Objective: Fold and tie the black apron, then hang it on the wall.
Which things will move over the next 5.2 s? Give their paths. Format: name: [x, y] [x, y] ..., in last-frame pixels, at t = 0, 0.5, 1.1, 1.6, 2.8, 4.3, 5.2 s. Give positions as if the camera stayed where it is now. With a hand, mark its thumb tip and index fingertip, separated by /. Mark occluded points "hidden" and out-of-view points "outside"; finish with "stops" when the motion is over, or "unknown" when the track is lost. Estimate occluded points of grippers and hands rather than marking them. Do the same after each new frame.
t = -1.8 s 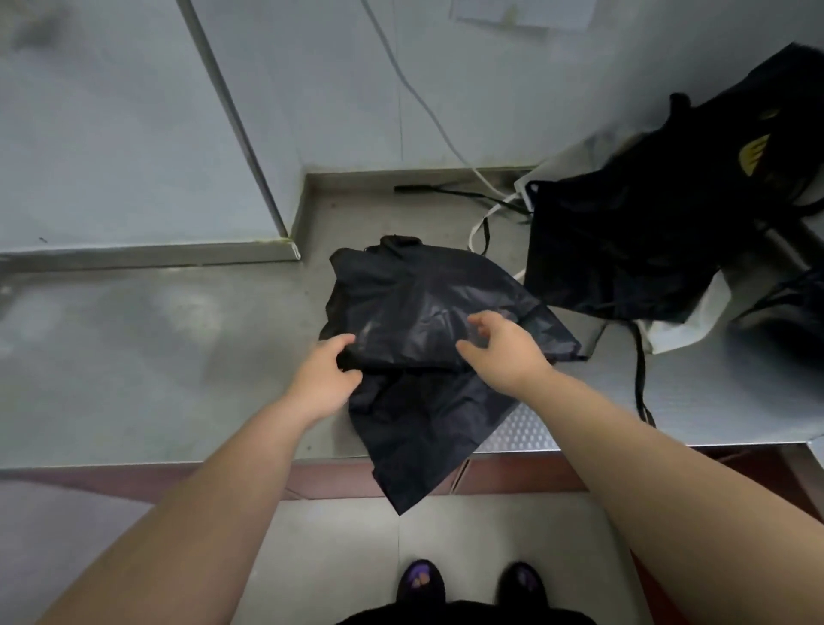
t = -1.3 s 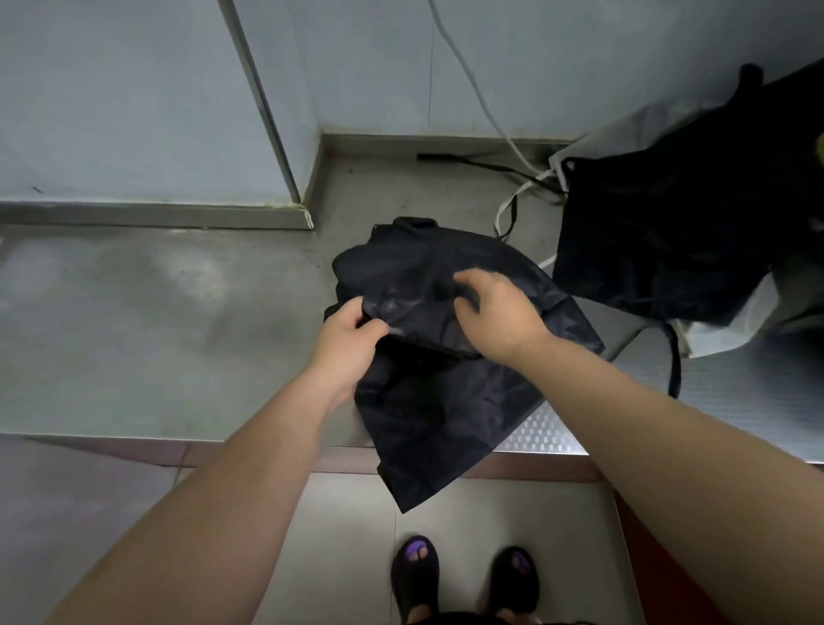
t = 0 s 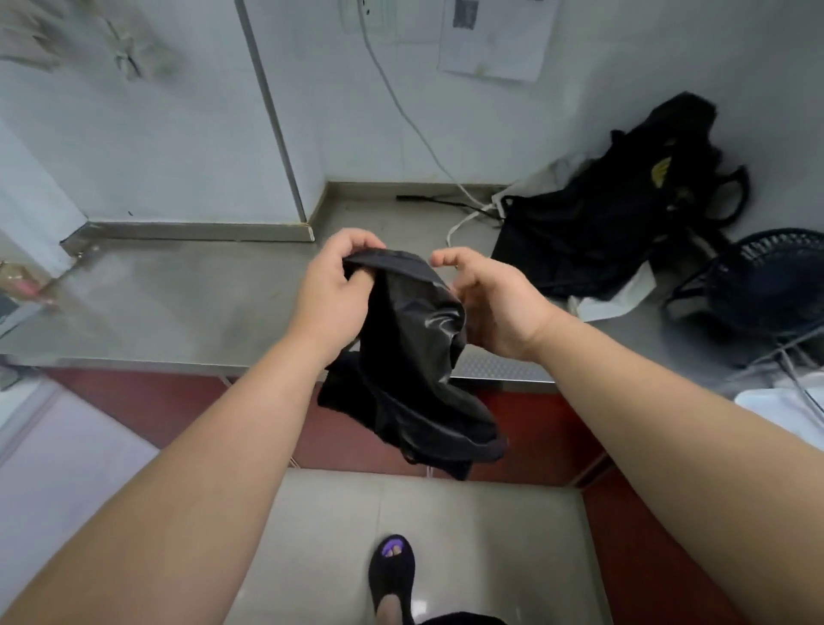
black apron with yellow cooking print: [406, 363] [392, 427] [326, 362] [285, 348] [386, 261] [377, 299] [390, 296]
left hand: [369, 268]/[390, 251] [354, 261]/[355, 265] [234, 210]/[235, 208] [203, 240]/[201, 227] [339, 148]/[344, 138] [349, 281]/[345, 277] [393, 275]/[391, 270]
right hand: [451, 289]/[420, 267] [479, 264]/[492, 273] [406, 166]/[404, 198] [385, 216]/[389, 229] [452, 147]/[446, 138] [419, 284]/[433, 283] [400, 281]/[403, 271]

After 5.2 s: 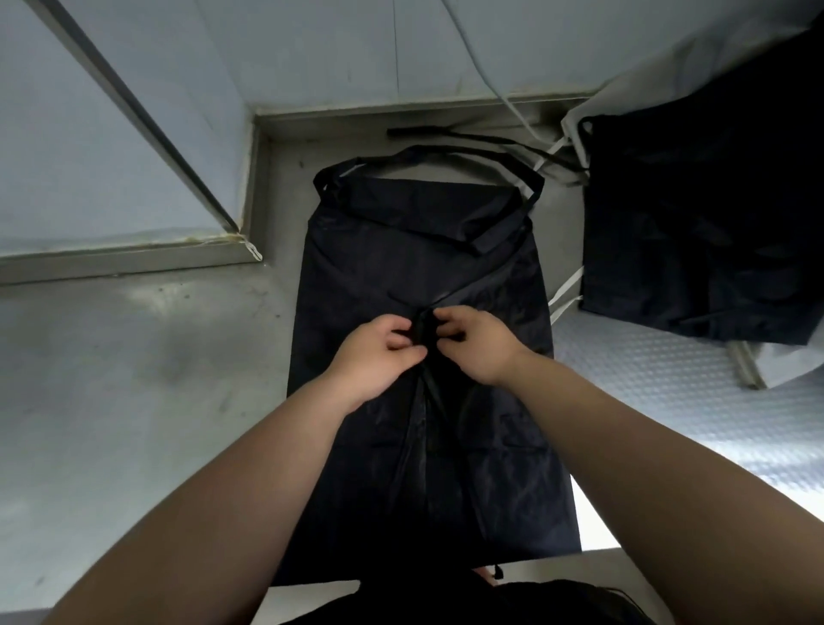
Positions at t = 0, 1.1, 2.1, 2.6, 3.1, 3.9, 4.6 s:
black apron with yellow cooking print: [425, 374] [424, 379] [425, 367] [421, 329] [417, 332] [427, 327] [419, 320]
left hand: [428, 343]/[417, 319] [383, 341]/[372, 312] [388, 398]/[365, 328] [385, 343]/[372, 313] [400, 354]/[385, 336] [416, 326]/[410, 333] [386, 317]/[379, 281]
right hand: [437, 343]/[433, 310] [614, 283]/[643, 259] [445, 385]/[472, 316] [438, 329]/[456, 313] [435, 347]/[448, 342] [432, 343]/[433, 350] [422, 327]/[442, 272]

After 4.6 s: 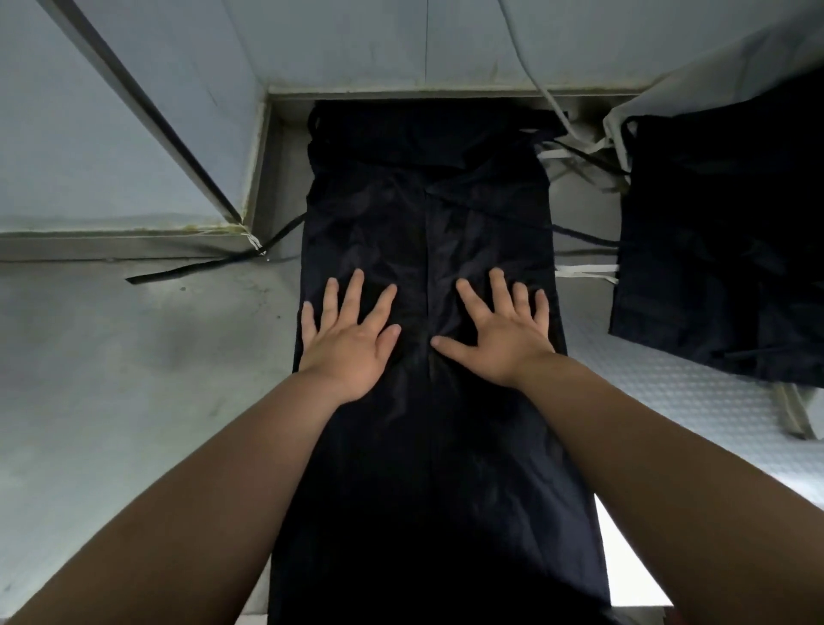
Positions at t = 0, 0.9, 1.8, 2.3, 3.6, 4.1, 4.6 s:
black apron with yellow cooking print: [431, 329] [423, 357] [436, 386] [433, 348] [434, 348] [432, 323] [426, 317]
left hand: [395, 323]/[391, 282] [378, 463]/[391, 426] [378, 585]/[397, 524] [375, 501]/[354, 507] [382, 520]/[408, 466] [334, 459]/[337, 463] [311, 453]/[325, 401]
right hand: [434, 337]/[459, 276] [449, 465]/[451, 426] [492, 580]/[473, 537] [491, 506]/[502, 485] [490, 507]/[493, 496] [510, 465]/[520, 462] [543, 455]/[524, 401]

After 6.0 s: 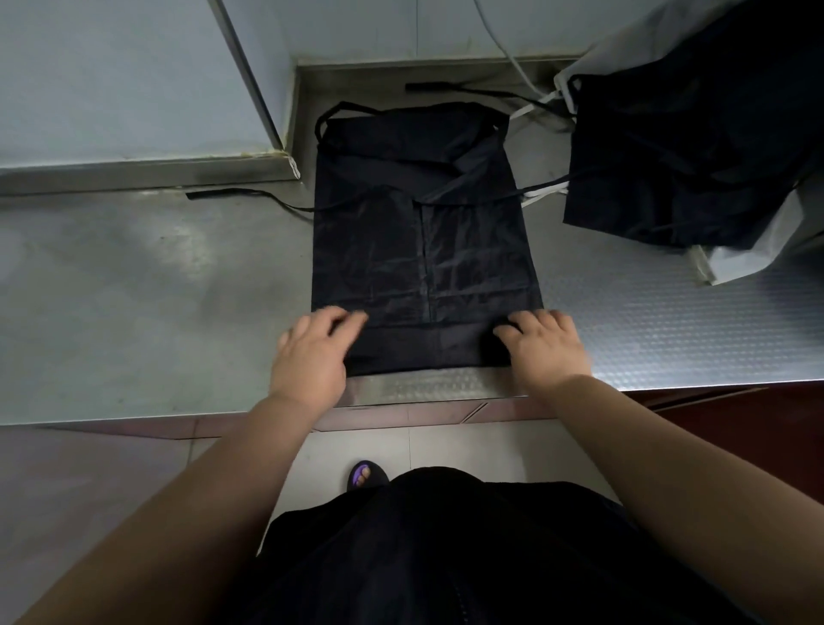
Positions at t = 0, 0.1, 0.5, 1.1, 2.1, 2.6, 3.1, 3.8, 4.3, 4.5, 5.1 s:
black apron with yellow cooking print: [422, 245] [422, 244] [422, 240] [421, 236] [419, 266] stops
left hand: [332, 352]/[355, 307] [343, 360]/[373, 328] [349, 349]/[357, 339] [348, 333]/[363, 316] [344, 347]/[361, 330] [349, 316]/[342, 313] [358, 324]/[390, 268] [330, 311]/[304, 287] [358, 331]/[360, 307] [344, 297]/[346, 260] [394, 248]/[399, 248]
right hand: [508, 340]/[495, 317] [472, 368]/[482, 323] [463, 352]/[485, 340] [467, 338]/[482, 298] [460, 357]/[472, 316] [473, 318]/[486, 295] [452, 292]/[456, 273] [470, 294]/[515, 288] [442, 351]/[449, 304] [438, 323]/[449, 303] [434, 306]/[439, 268]

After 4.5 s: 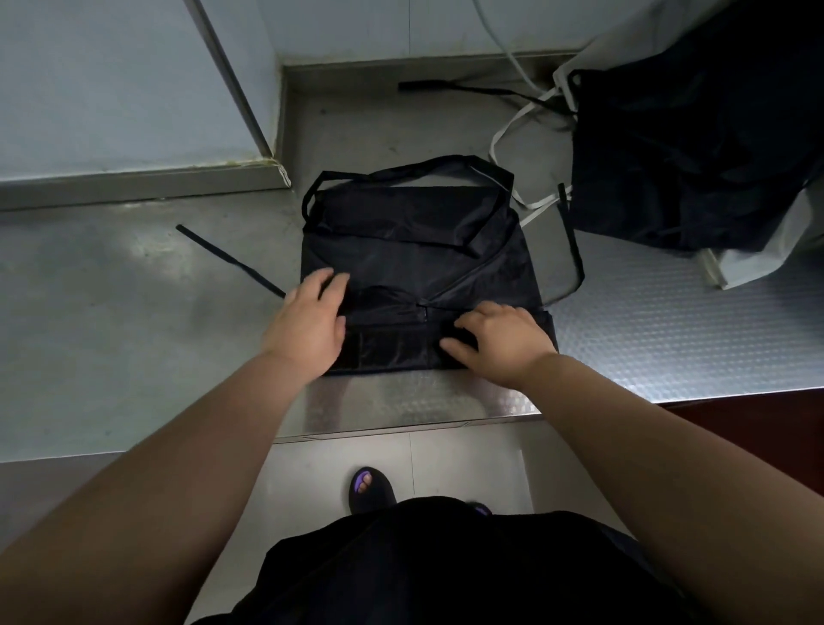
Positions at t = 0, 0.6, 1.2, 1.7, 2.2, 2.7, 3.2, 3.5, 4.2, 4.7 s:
black apron with yellow cooking print: [420, 281] [417, 278] [418, 281] [415, 265] [412, 258] [414, 265] [417, 345] [418, 347] [416, 350] [410, 352]
left hand: [343, 314]/[343, 274] [394, 262]/[399, 260] [323, 331]/[325, 315] [336, 334]/[335, 316] [312, 306]/[307, 272] [380, 338]/[366, 291] [356, 376]/[350, 382] [353, 361]/[348, 327] [345, 305]/[317, 267] [335, 268]/[332, 221]
right hand: [442, 339]/[453, 316] [437, 319]/[440, 278] [424, 359]/[432, 314] [477, 329]/[467, 303] [457, 307]/[466, 275] [466, 316]/[466, 291] [482, 346]/[500, 358] [494, 352]/[479, 317] [488, 296]/[555, 283] [510, 238]/[510, 244]

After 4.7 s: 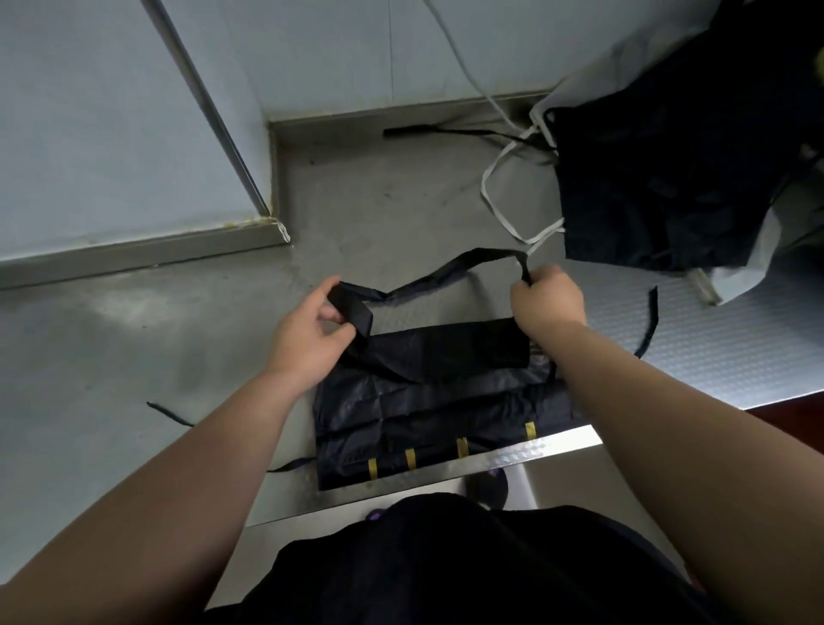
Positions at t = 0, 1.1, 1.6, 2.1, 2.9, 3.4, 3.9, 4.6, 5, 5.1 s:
black apron with yellow cooking print: [438, 399] [437, 369] [432, 377] [433, 352] [430, 338] [434, 338] [435, 332] [449, 328] [463, 327] [464, 326]
left hand: [352, 322]/[343, 275] [379, 422]/[400, 398] [413, 435]/[411, 395] [363, 367]/[354, 365] [375, 345]/[359, 336] [402, 350]/[392, 346] [347, 354]/[303, 352] [390, 349]/[376, 295] [396, 378]/[400, 341] [401, 383]/[401, 343]
right hand: [523, 276]/[522, 281] [490, 416]/[488, 399] [461, 419]/[468, 382] [501, 339]/[494, 320] [482, 319]/[473, 302] [473, 325]/[474, 303] [454, 333]/[466, 307] [447, 334]/[456, 305] [510, 300]/[579, 311] [507, 292]/[549, 314]

